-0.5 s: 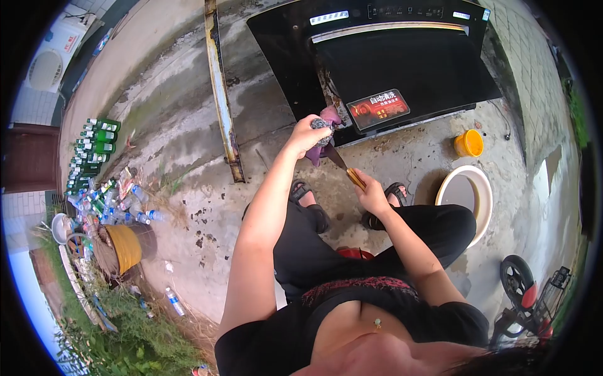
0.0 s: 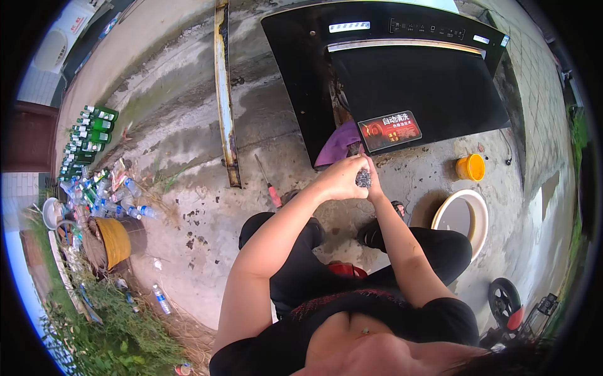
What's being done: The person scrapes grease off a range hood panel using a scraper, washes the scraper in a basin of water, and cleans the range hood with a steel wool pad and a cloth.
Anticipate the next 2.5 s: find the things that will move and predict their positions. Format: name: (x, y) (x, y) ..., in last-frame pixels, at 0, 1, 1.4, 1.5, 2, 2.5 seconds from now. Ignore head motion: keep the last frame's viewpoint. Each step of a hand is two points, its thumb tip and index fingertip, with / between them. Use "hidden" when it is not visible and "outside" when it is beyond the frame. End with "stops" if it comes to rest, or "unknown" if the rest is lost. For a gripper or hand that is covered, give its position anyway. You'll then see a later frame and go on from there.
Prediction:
steel wool pad: (363, 178) (345, 171) (350, 170) (352, 169) (344, 169) (341, 170)
purple cloth: (337, 144) (339, 123) (332, 96) (329, 85) stops
scraper with wooden handle: (355, 150) (344, 139) (338, 113) (334, 103) stops
left hand: (361, 189)/(363, 170) (346, 178)/(342, 162) (350, 176)/(346, 160) (351, 174)/(348, 158) (344, 173)/(341, 156) (342, 174)/(338, 157)
right hand: (352, 170)/(356, 154) (338, 136)/(342, 131) (330, 109)/(337, 103) (326, 99)/(333, 95) stops

